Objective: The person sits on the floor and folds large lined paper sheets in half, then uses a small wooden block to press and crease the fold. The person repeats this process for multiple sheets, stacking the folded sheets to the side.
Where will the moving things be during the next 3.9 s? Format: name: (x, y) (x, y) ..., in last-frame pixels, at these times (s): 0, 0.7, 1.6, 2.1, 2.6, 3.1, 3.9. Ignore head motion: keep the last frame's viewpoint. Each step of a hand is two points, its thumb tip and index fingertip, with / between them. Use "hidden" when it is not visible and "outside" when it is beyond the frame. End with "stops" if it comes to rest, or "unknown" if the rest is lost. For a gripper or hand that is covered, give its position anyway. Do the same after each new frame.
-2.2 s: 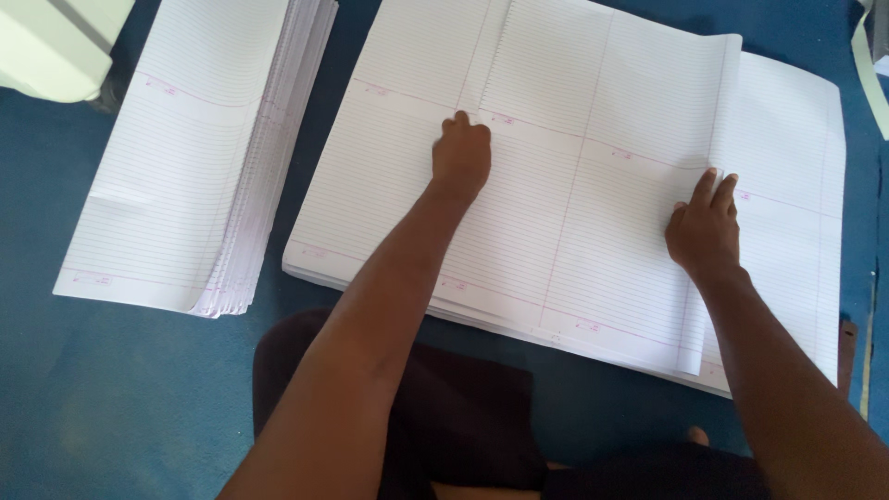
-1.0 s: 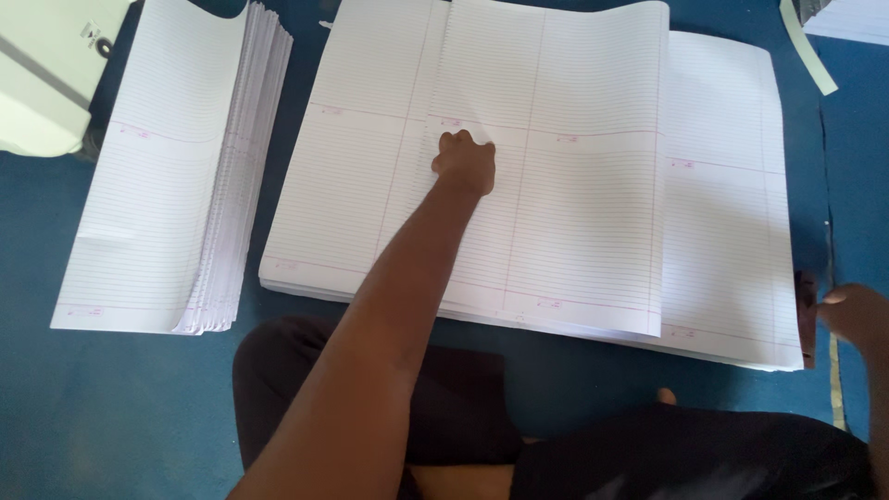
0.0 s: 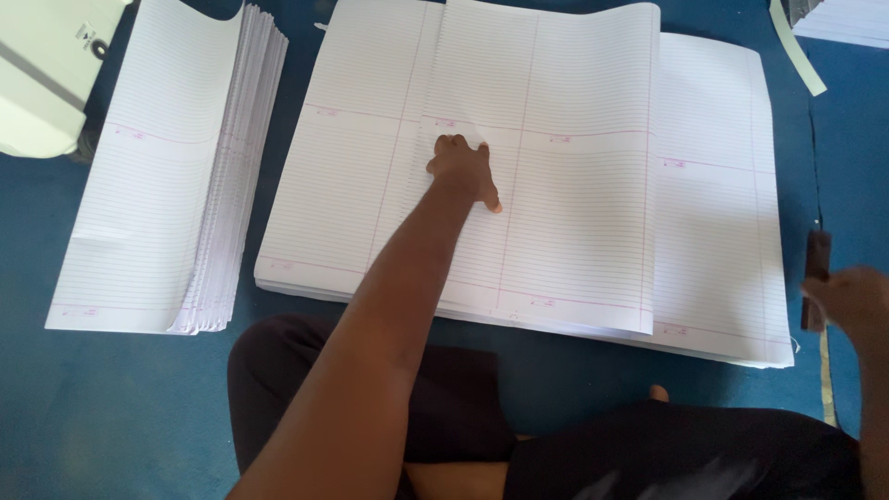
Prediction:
folded lined paper sheet: (531, 164) (529, 163) (532, 157) (535, 152) stops
small dark wooden block: (815, 279) (615, 222) (646, 178) (651, 104) (650, 59) (651, 36) (647, 69)
left hand: (495, 214)/(478, 147) (494, 211)/(477, 146) (492, 206)/(481, 147) (495, 202)/(484, 140) stops
right hand: (796, 286)/(805, 302) (640, 241)/(611, 221) (667, 201)/(645, 184) (662, 126)/(649, 112) (664, 86)/(650, 67) (663, 60)/(653, 39) (665, 90)/(650, 68)

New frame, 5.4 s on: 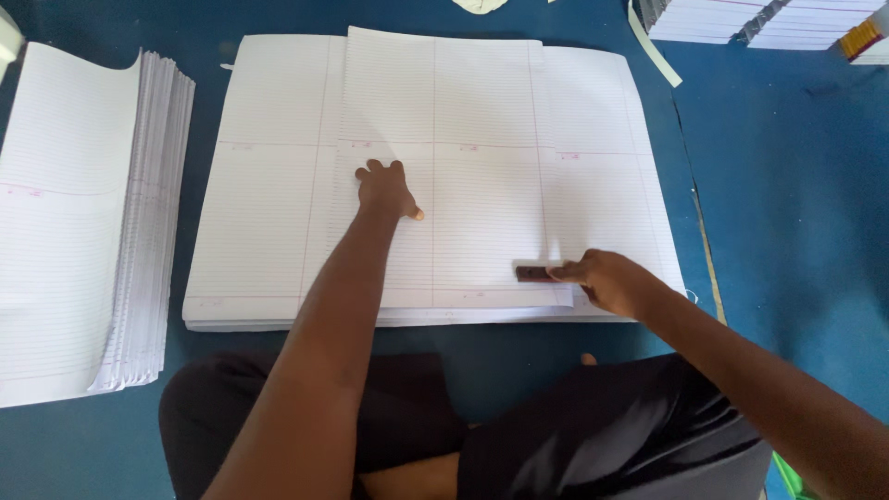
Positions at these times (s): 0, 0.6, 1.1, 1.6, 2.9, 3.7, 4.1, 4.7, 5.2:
folded lined paper sheet: (447, 164) (441, 165) (446, 165) (443, 163) (423, 158) (402, 160) (388, 157) (376, 157) (374, 157)
small dark wooden block: (550, 274) (554, 301) (611, 230) (628, 228) (609, 222) stops
left hand: (421, 219)/(392, 172) (421, 221)/(388, 177) (370, 196)/(353, 187) (333, 191)/(326, 194) (335, 193)/(327, 187) (326, 188)/(326, 189) (333, 187)/(325, 189) (332, 188)/(321, 185) (324, 185)/(324, 184)
right hand: (584, 291)/(546, 271) (588, 314)/(553, 293) (617, 247)/(623, 209) (632, 238)/(638, 230) (445, 146)/(468, 151) (417, 187)/(446, 141) (391, 188)/(419, 143) (376, 192)/(402, 148) (371, 194)/(398, 150)

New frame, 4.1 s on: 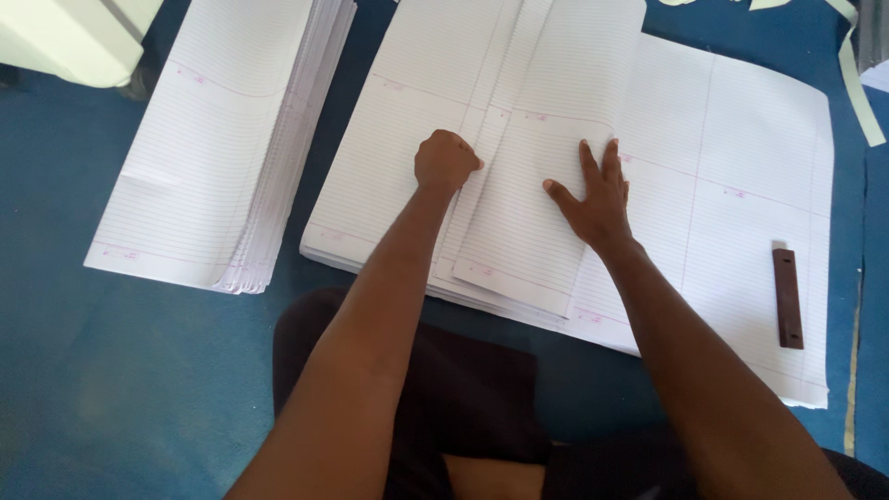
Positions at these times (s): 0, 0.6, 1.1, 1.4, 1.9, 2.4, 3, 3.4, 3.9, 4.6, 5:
small dark wooden block: (788, 297) (788, 297) (788, 297) (788, 297) (788, 297) (788, 297) (788, 297) (788, 297) (787, 297) (757, 268) (608, 185)
left hand: (479, 164)/(471, 164) (477, 164)/(468, 159) (470, 159)/(469, 158) (470, 161)/(469, 159) (473, 161)/(469, 160) (467, 158)/(466, 156) (493, 160)/(496, 153) (499, 178)/(497, 162) (495, 189)/(497, 170) (501, 178)/(506, 142) (500, 181)/(504, 144)
right hand: (546, 185)/(587, 145) (528, 184)/(567, 144) (522, 184)/(561, 145) (521, 185)/(558, 148) (514, 193)/(554, 150) (512, 195)/(548, 154) (569, 169)/(604, 133) (692, 209)/(724, 190) (754, 278)/(795, 254) (749, 290)/(759, 248) (626, 206)/(594, 181)

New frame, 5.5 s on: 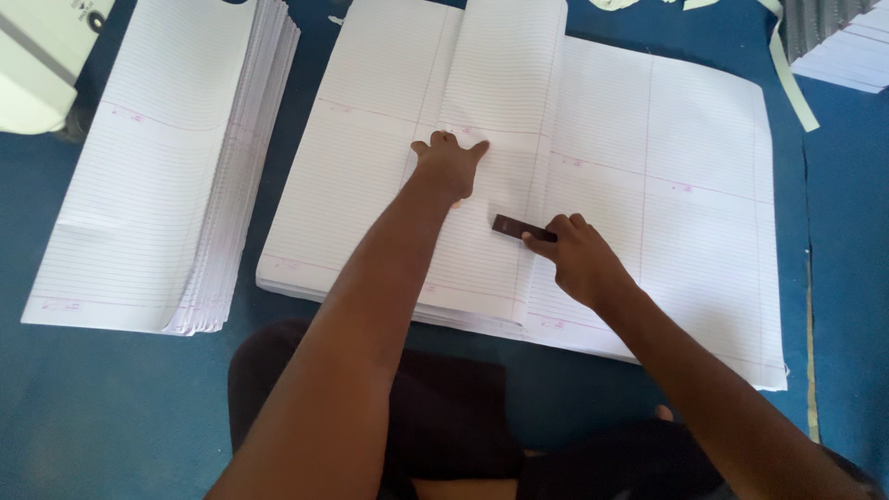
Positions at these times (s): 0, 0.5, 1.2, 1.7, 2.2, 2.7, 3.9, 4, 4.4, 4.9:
small dark wooden block: (529, 232) (533, 182) (537, 98) (544, 49) (551, 19) (553, 7) (543, 127) (542, 140) (534, 206) (520, 264)
left hand: (452, 199)/(480, 143) (456, 200)/(484, 150) (454, 195)/(484, 147) (453, 191)/(484, 142) (453, 175)/(483, 139) (457, 168)/(484, 138) (457, 201)/(463, 144) (454, 199)/(461, 143) (452, 201)/(454, 153) (444, 187)/(449, 158)
right hand: (560, 255)/(524, 238) (560, 207)/(530, 191) (563, 134)/(539, 114) (564, 87)/(544, 68) (564, 57)/(549, 33) (566, 42)/(552, 20) (571, 156)/(541, 130) (568, 166)/(537, 141) (567, 229)/(529, 202) (557, 286)/(516, 260)

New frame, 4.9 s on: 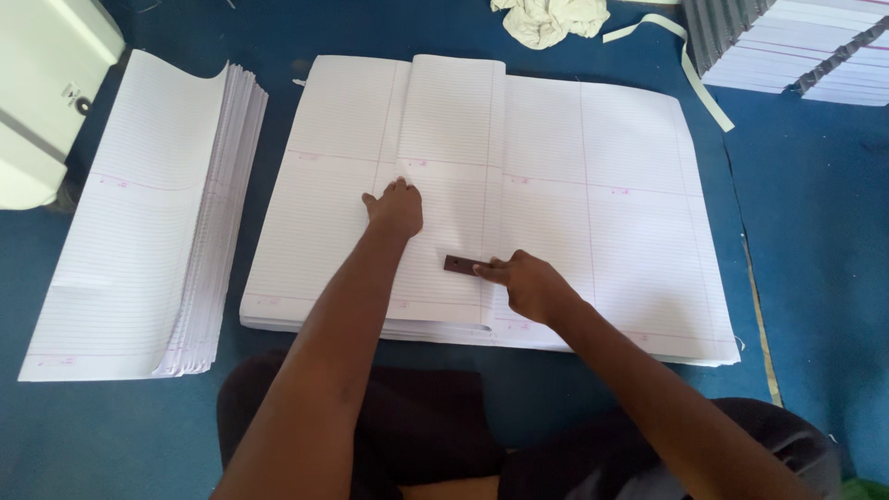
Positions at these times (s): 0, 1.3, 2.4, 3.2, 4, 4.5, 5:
folded lined paper sheet: (446, 187) (449, 196) (455, 197) (453, 194) (445, 188) (482, 179) (428, 181)
small dark wooden block: (475, 268) (511, 294) (745, 312) (736, 309) stops
left hand: (407, 212)/(409, 186) (419, 233)/(416, 224) (430, 244)/(419, 215) (510, 241)/(487, 203) (480, 200)/(480, 196) (472, 138)/(475, 114) (396, 181)/(372, 154)
right hand: (514, 286)/(476, 268) (538, 308)/(513, 296) (748, 319)/(753, 300) (738, 290)/(756, 275) (606, 240)/(609, 217) (525, 204)/(515, 224) (480, 224)/(482, 235)

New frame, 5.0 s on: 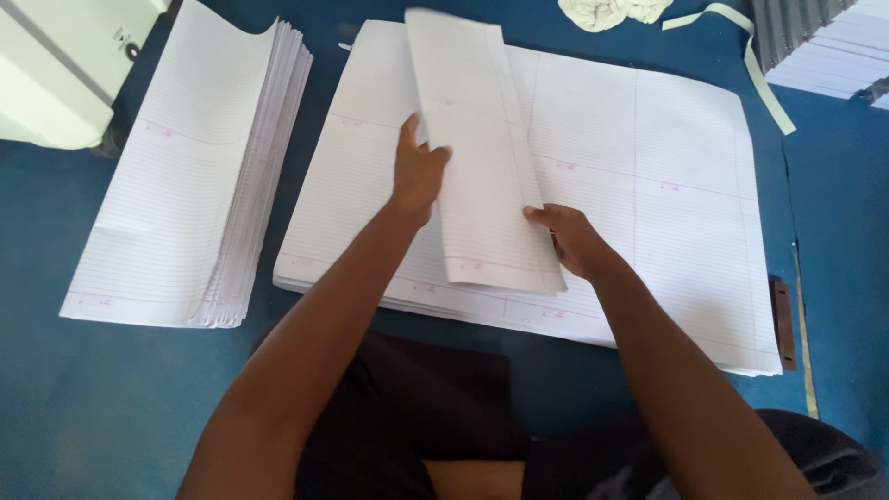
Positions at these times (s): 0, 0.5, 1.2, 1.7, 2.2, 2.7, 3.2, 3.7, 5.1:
folded lined paper sheet: (481, 156) (457, 164) (358, 124) (203, 123) (168, 159) (175, 165) stops
left hand: (447, 152)/(423, 124) (417, 179)/(403, 167) (303, 116)/(298, 87) (134, 112)/(129, 81) (93, 159)/(90, 131) (109, 170)/(88, 142) (156, 136)/(151, 104) (356, 191)/(363, 174) (495, 259)/(470, 222)
right hand: (527, 206)/(525, 219) (493, 216)/(499, 213) (380, 176)/(400, 164) (218, 177)/(243, 158) (162, 217)/(197, 197) (174, 238)/(222, 178) (233, 198)/(260, 149) (388, 206)/(396, 190) (733, 307)/(728, 297)

